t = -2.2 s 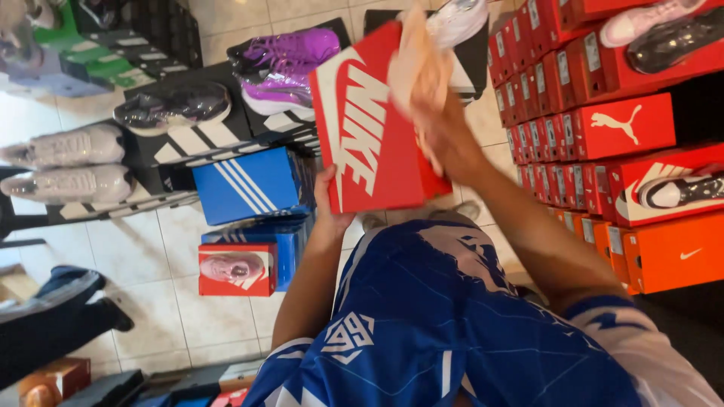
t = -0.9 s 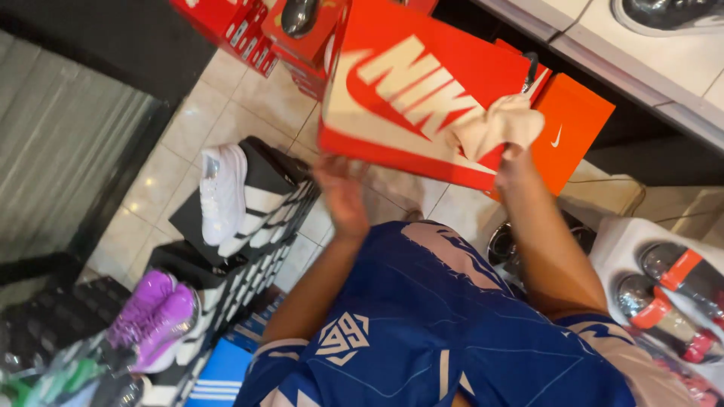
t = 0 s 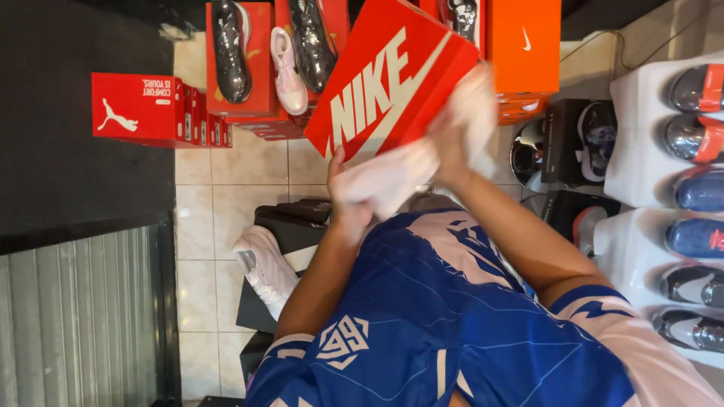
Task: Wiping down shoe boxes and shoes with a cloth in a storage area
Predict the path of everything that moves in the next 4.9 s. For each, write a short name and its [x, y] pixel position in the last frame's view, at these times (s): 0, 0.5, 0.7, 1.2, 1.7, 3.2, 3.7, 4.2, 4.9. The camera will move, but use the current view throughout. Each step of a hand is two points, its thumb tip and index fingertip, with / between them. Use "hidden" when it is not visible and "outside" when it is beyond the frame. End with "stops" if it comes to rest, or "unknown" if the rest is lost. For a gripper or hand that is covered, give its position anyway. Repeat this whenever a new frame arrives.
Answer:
red Nike shoe box: [390, 85] [455, 75] [513, 57] [542, 36] [576, 11] outside outside [554, 41] [550, 28]
pale peach cloth: [413, 164] [482, 108] [530, 96] [566, 75] [560, 48] [507, 7] [534, 64] [603, 116] [567, 114]
left hand: [343, 144]/[380, 144] [421, 91]/[380, 98] [477, 65]/[433, 78] [509, 57]/[479, 65] [565, 80]/[555, 34] [468, 18]/[467, 0] [495, 38]/[481, 18] [524, 65]/[498, 44] [495, 69]/[488, 66]
right hand: [415, 175]/[425, 138] [508, 113]/[517, 86] [553, 94]/[558, 75] [583, 72]/[579, 70] [572, 61]/[568, 57] [487, 18]/outside [550, 45]/[536, 40] [573, 101]/[574, 108] [562, 79]/[565, 82]

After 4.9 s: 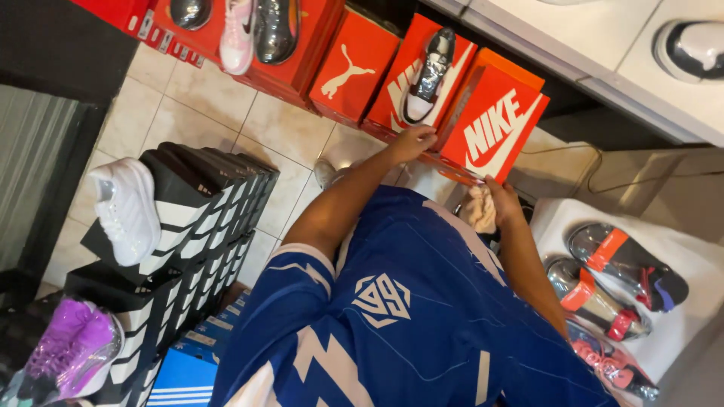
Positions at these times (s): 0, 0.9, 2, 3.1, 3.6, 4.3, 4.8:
pale peach cloth: [481, 208] [282, 86] [481, 191] [327, 235] [234, 303] [225, 345] [197, 353]
light pink sneaker: [239, 34] [232, 10] [498, 109] [507, 121] stops
left hand: [433, 135]/[432, 128] [240, 33]/[224, 22] [490, 132]/[476, 109] [318, 229]/[311, 215] [240, 314]/[237, 306] [269, 372]/[268, 366] [231, 357]/[242, 365]
right hand: [488, 175]/[496, 178] [281, 95]/[280, 75] [477, 170]/[497, 153] [316, 227]/[307, 210] [238, 313]/[220, 303] [218, 348]/[206, 343] [196, 355]/[184, 352]

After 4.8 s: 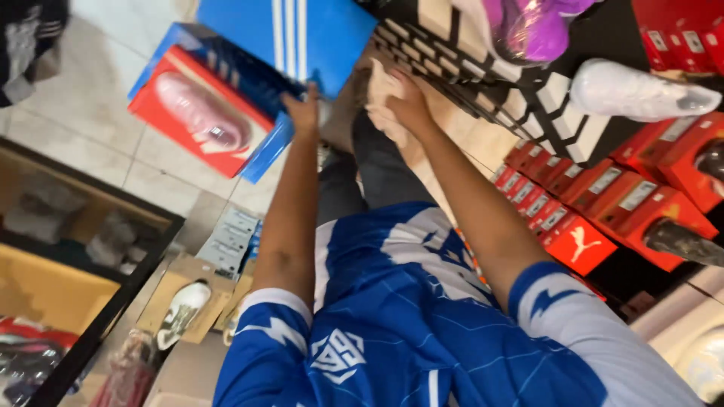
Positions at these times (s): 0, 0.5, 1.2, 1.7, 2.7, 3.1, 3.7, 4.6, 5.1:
pale peach cloth: [385, 99] [374, 117] [510, 178] [628, 153] [620, 138] [667, 248] [560, 297] [563, 258] [499, 229]
white sneaker: [639, 93] [639, 93] [639, 93] [630, 100] [618, 88] [695, 206] [604, 272] [600, 264] [600, 264]
left hand: [310, 88]/[282, 90] [298, 86]/[272, 89] [423, 143]/[428, 138] [591, 120]/[635, 70] [556, 141]/[579, 66] [619, 203]/[674, 159] [580, 273]/[589, 250] [562, 237]/[548, 231] [397, 195]/[391, 192]
right hand: [385, 101]/[385, 73] [368, 109]/[365, 90] [528, 166]/[525, 165] [662, 133]/[695, 120] [633, 120]/[683, 79] [691, 238]/[723, 232] [576, 302]/[569, 295] [587, 252]/[582, 255] [491, 211]/[491, 213]

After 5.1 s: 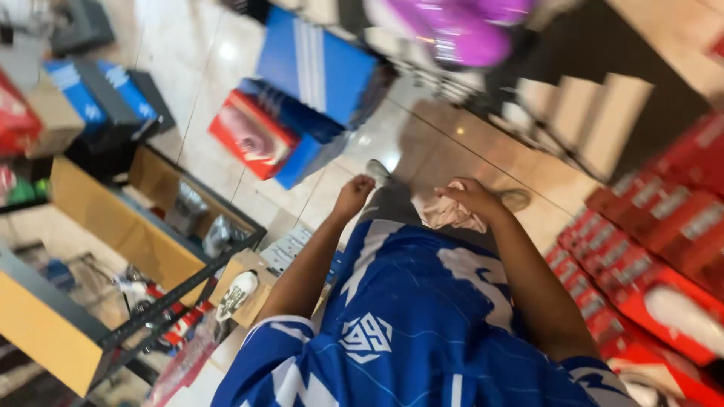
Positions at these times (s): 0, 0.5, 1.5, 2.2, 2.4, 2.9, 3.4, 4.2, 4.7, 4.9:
pale peach cloth: [450, 210] [363, 127] [445, 253] [644, 231] [718, 193] [582, 57] [633, 10] [662, 69] [707, 87] [719, 128]
blue Adidas shoe box: [317, 66] [330, 55] [404, 157] [623, 101] [631, 102] [638, 92] [634, 95] [640, 87] stops
left hand: [377, 182]/[376, 181] [307, 51]/[268, 28] [337, 130]/[329, 93] [567, 53]/[549, 28] [576, 30]/[569, 12] [555, 28]/[557, 14] [577, 38]/outside [568, 29]/outside [569, 31]/outside [578, 26]/outside
right hand: [438, 189]/[444, 195] [360, 103]/[374, 100] [447, 220]/[465, 206] [666, 190]/[662, 176] outside [562, 102]/[576, 63] outside [631, 111]/[635, 75] [658, 127]/[664, 109] outside

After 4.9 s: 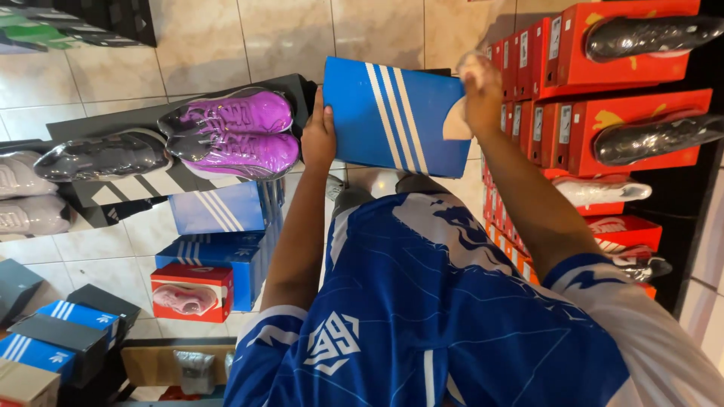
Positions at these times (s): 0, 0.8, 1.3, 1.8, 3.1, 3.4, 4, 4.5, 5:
pale peach cloth: [464, 104] [365, 161] [377, 180] [340, 122] [325, 166] [331, 219] [375, 231] [349, 247] [333, 186]
blue Adidas shoe box: [396, 118] [398, 119] [395, 114] [407, 114] [397, 123] [400, 173] [376, 244] [387, 206] [388, 187]
left hand: [329, 110]/[317, 90] [331, 115]/[317, 93] [351, 139]/[345, 112] [336, 107]/[322, 101] [329, 159]/[301, 146] [323, 216]/[298, 198] [343, 284]/[308, 263] [319, 255]/[295, 249] [314, 244]/[293, 236]
right hand: [470, 77]/[478, 59] [363, 160]/[358, 155] [390, 162]/[382, 155] [432, 133]/[474, 74] [445, 101]/[456, 82] [448, 183]/[415, 138] [376, 236]/[370, 218] [357, 249]/[337, 245] [347, 191]/[328, 181]

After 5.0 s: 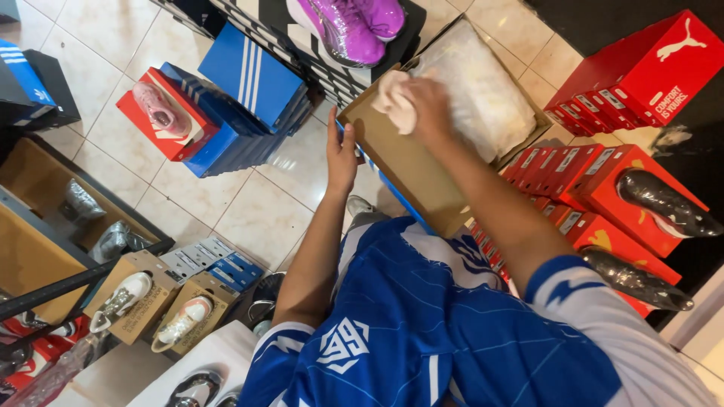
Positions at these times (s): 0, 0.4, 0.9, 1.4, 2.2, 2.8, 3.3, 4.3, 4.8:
pale peach cloth: [396, 99] [412, 106] [418, 161] [436, 188] [591, 163] [574, 113] [572, 119] [690, 45] [671, 41]
blue Adidas shoe box: [447, 122] [449, 116] [445, 115] [441, 111] [485, 93] [480, 90] [484, 95] outside outside
left hand: [346, 126]/[332, 109] [348, 122]/[334, 105] [344, 121]/[333, 105] [346, 119]/[332, 103] [428, 73]/[407, 40] [441, 91]/[406, 102] [469, 105]/[421, 108] outside outside
right hand: [399, 116]/[398, 89] [422, 111]/[420, 97] [433, 154]/[430, 149] [451, 189]/[451, 181] [616, 143]/[603, 145] [541, 94]/[529, 87] [531, 96]/[523, 92] [667, 18]/outside [658, 13]/[637, 30]

